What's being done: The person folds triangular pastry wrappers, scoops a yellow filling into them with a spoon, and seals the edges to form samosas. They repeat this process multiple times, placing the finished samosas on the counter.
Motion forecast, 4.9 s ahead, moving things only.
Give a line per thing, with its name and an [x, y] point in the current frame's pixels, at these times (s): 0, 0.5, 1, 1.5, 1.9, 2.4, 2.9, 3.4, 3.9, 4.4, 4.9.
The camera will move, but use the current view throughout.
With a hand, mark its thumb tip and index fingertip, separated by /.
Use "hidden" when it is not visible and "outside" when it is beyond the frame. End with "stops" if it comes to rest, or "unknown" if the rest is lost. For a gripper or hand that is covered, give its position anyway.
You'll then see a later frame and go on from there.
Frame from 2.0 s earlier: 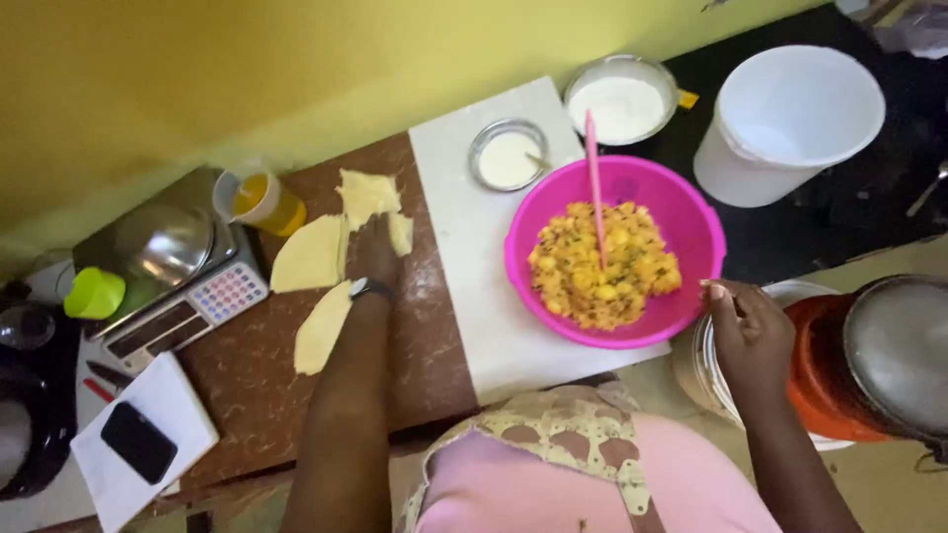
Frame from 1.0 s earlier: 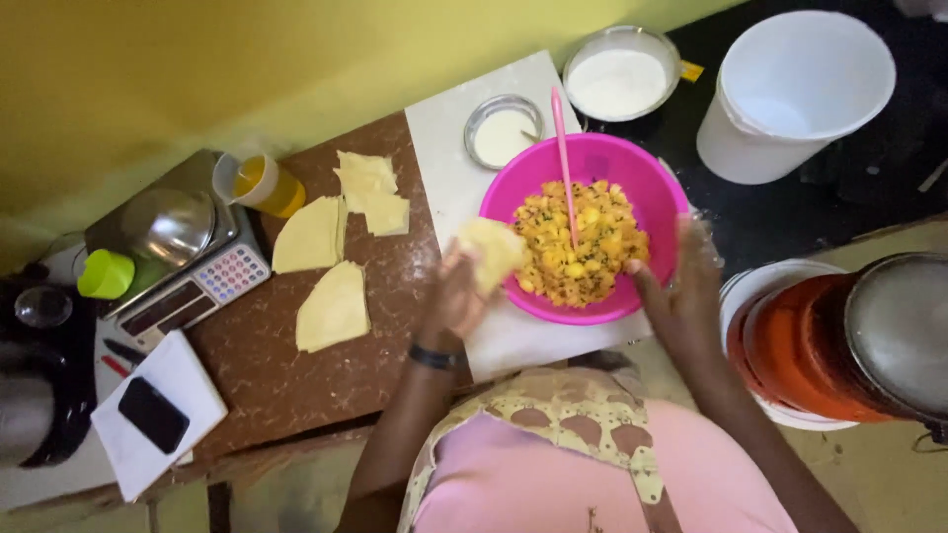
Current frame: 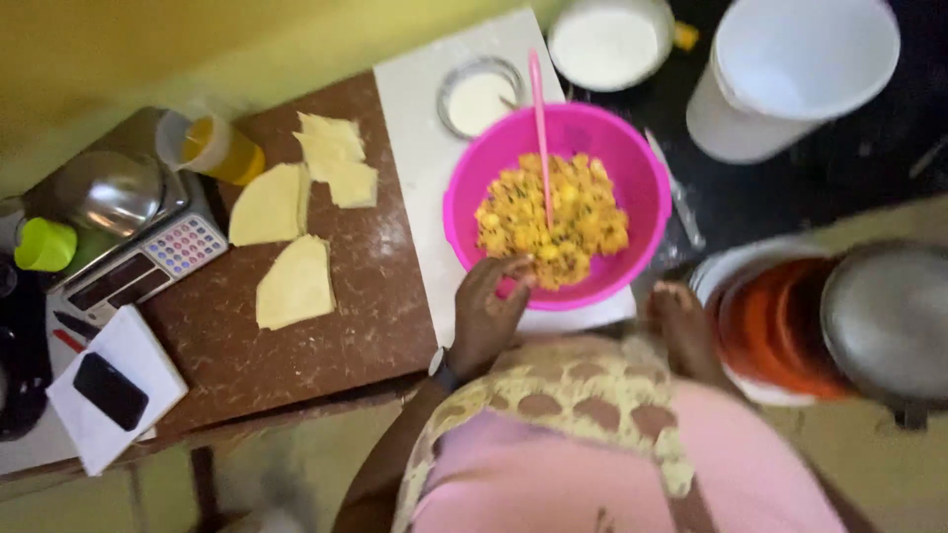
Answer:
pastry wrapper cone: [353, 185] [353, 185] [353, 185] [353, 185] [359, 186] [366, 187] [400, 298] [445, 442] outside outside [486, 432]
left hand: [536, 280]/[533, 259] [501, 288]/[505, 310] [548, 308]/[556, 300] [404, 261]/[406, 253] [367, 191]/[377, 158] [356, 171]/[349, 171] [329, 168]/[315, 153] [427, 444]/[428, 428] outside outside [466, 432]/[469, 419]
right hand: [656, 284]/[653, 295] [591, 282]/[597, 278] [600, 308]/[601, 300] [593, 308]/[588, 318] [665, 345]/[652, 347] [658, 389]/[644, 389] [678, 322]/[666, 326] [567, 375]/[566, 374] [564, 332]/[574, 335] [552, 358]/[551, 352] [459, 342]/[458, 353]

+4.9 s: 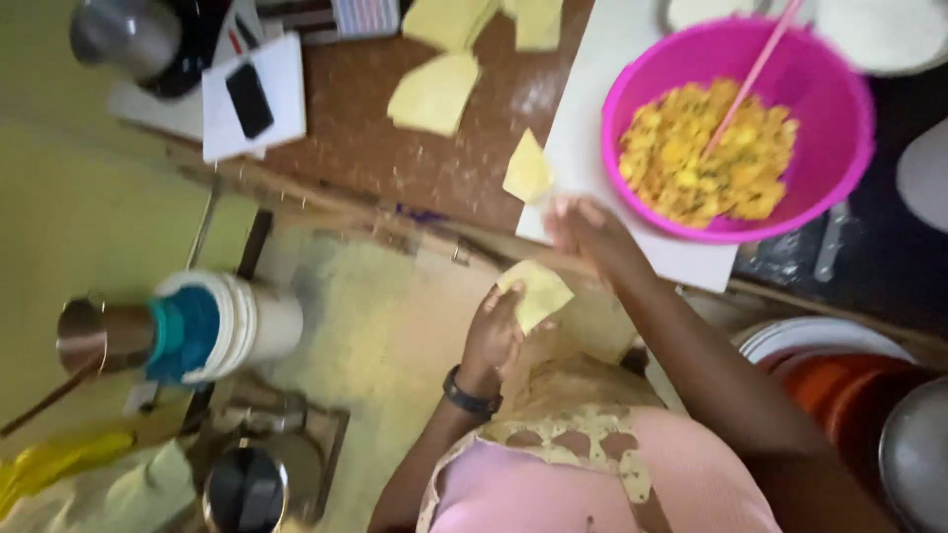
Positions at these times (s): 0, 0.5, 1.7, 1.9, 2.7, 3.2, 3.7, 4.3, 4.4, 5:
pastry wrapper cone: [536, 293] [621, 262] [726, 364] [842, 339] [868, 112] [783, 76] [599, 86] [569, 104] [575, 103] [616, 93]
metal spoon: hidden hidden outside outside outside outside outside [695, 145] [667, 170] [664, 178]
left hand: [516, 287]/[523, 281] [619, 278]/[590, 254] [707, 342]/[713, 325] [752, 354]/[776, 329] [779, 204]/[801, 159] [731, 160]/[719, 119] [599, 152]/[597, 100] [586, 159]/[593, 122] [599, 163]/[587, 108] [631, 155]/[615, 94]
right hand: [567, 198]/[556, 212] [635, 250]/[626, 253] [732, 299]/[716, 280] [827, 289]/[819, 267] outside outside outside [729, 197]/[717, 188] [686, 219]/[681, 218] [676, 226]/[672, 223]

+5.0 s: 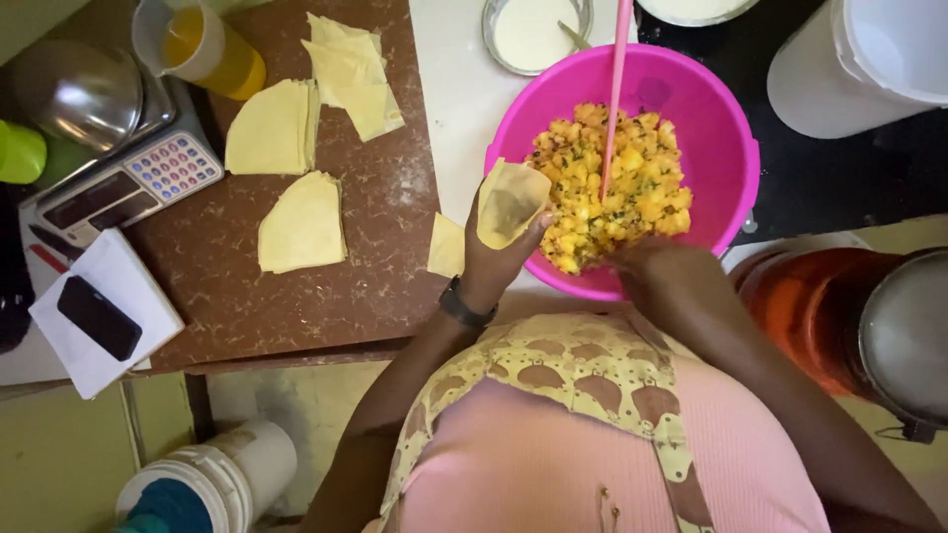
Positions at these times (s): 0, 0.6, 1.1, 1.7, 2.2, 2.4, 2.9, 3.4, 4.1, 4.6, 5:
pastry wrapper cone: [511, 204] [516, 207] [516, 206] [520, 207] [520, 209] [519, 209] [520, 209] [521, 210] [523, 211] [524, 213] [529, 219]
metal spoon: [600, 261] [590, 264] [609, 233] [605, 249] [601, 256] [608, 239] [590, 261] [601, 235] [585, 258] [594, 254] [613, 231]
left hand: [547, 223]/[500, 165] [548, 227]/[506, 169] [545, 226]/[502, 168] [552, 226]/[510, 169] [551, 227]/[511, 172] [554, 225]/[513, 171] [555, 228]/[516, 176] [554, 225]/[517, 177] [556, 227]/[518, 173] [555, 228]/[517, 176] [558, 239]/[526, 184]
right hand: [625, 278]/[619, 272] [606, 278]/[595, 269] [640, 260]/[634, 252] [627, 270]/[620, 266] [624, 275]/[611, 268] [630, 257]/[636, 259] [621, 285]/[611, 276] [626, 265]/[604, 250] [601, 271]/[605, 269] [615, 272]/[601, 268] [644, 260]/[650, 261]

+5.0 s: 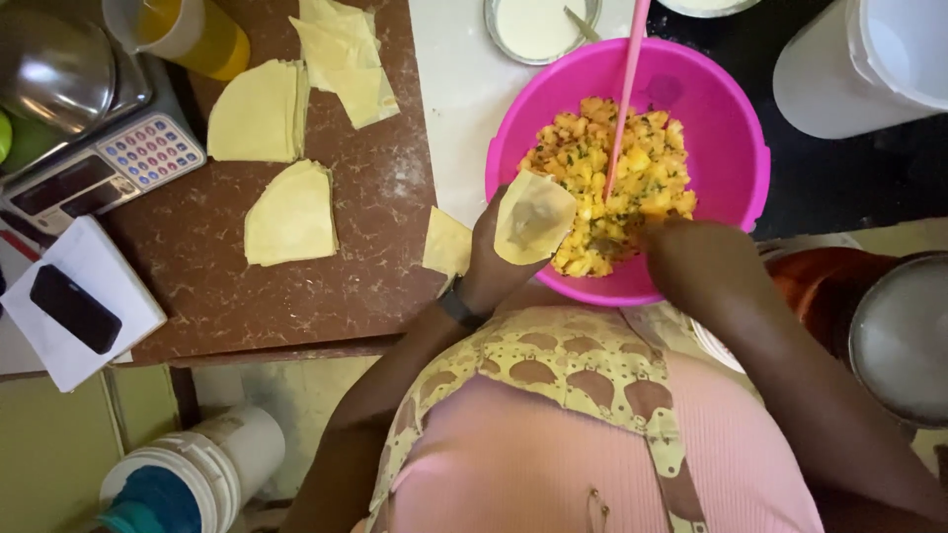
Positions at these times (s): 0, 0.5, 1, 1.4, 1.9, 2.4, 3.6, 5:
pastry wrapper cone: [533, 218] [531, 217] [533, 215] [532, 216] [535, 216] [534, 202] [617, 254] [601, 243]
metal spoon: [622, 235] [634, 241] [632, 247] [616, 237] [610, 222] [613, 262] [632, 165] [661, 210]
left hand: [562, 239]/[530, 181] [561, 238]/[529, 183] [562, 233]/[532, 174] [560, 235]/[533, 183] [562, 239]/[534, 185] [562, 225]/[525, 162] [628, 291]/[639, 216] [618, 292]/[634, 233]
right hand: [650, 263]/[655, 264] [665, 261]/[667, 266] [667, 254]/[637, 251] [652, 258]/[643, 251] [652, 240]/[648, 239] [637, 263]/[644, 271] [631, 197]/[644, 191] [697, 234]/[684, 232]

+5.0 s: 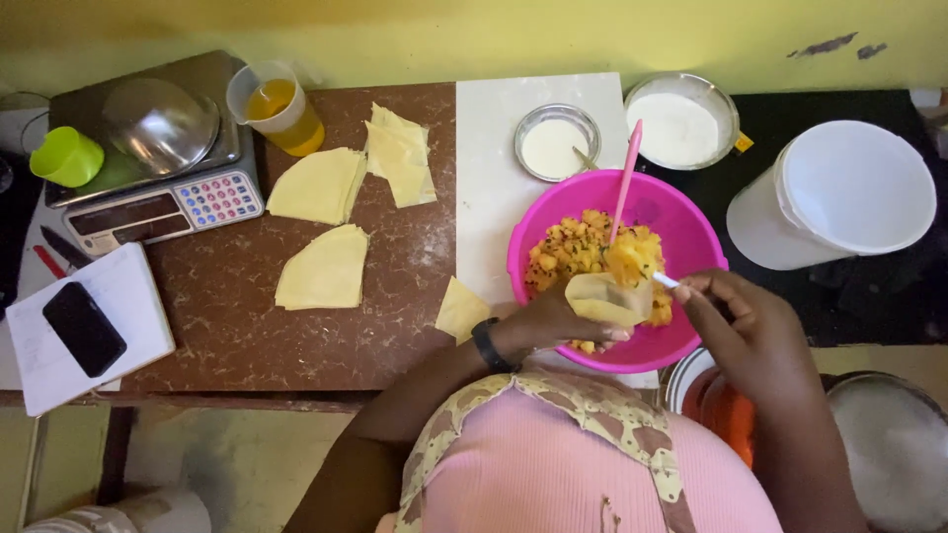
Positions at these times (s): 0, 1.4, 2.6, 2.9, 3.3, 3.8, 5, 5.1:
pastry wrapper cone: [607, 301] [597, 284] [591, 280] [595, 291] [599, 283] [599, 252] [592, 315] [591, 310]
metal spoon: [655, 275] [687, 265] [658, 246] [662, 243] [668, 251] [578, 324] [631, 263] [636, 259]
left hand: [621, 337]/[632, 298] [619, 317]/[605, 255] [621, 322]/[616, 271] [619, 314]/[611, 266] [619, 303]/[605, 262] [585, 253]/[598, 228] [599, 351]/[593, 246] [603, 356]/[601, 243]
right hand: [682, 293]/[671, 295] [675, 278]/[671, 267] [636, 255]/[639, 252] [628, 257]/[639, 264] [644, 261]/[659, 263] [577, 311]/[575, 305] [606, 293]/[608, 292] [611, 283]/[617, 288]

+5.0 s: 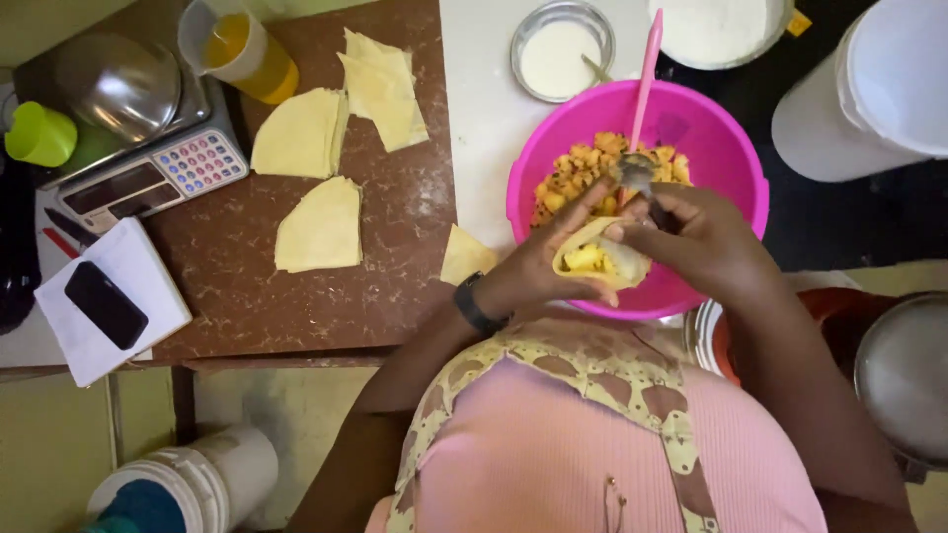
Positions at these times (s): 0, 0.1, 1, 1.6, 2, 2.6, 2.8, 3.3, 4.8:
pastry wrapper cone: [600, 258] [598, 252] [544, 235] [533, 236] [542, 277] [496, 269] [498, 279] [521, 265] [576, 225]
metal spoon: [646, 192] [651, 188] [606, 246] [618, 253] [624, 268] [641, 266] [638, 271] [616, 252] [600, 213]
left hand: [609, 298]/[601, 174] [612, 305]/[609, 171] [569, 263]/[558, 207] [571, 253]/[533, 208] [585, 289]/[534, 246] [522, 299]/[501, 233] [523, 310]/[512, 250] [558, 288]/[527, 226] [608, 258]/[585, 192]
right hand: [616, 232]/[619, 229] [621, 219]/[628, 225] [628, 273]/[611, 252] [636, 270]/[630, 266] [637, 279]/[639, 277] [653, 266]/[648, 258] [652, 267]/[670, 299] [630, 266]/[630, 268] [642, 222]/[633, 200]

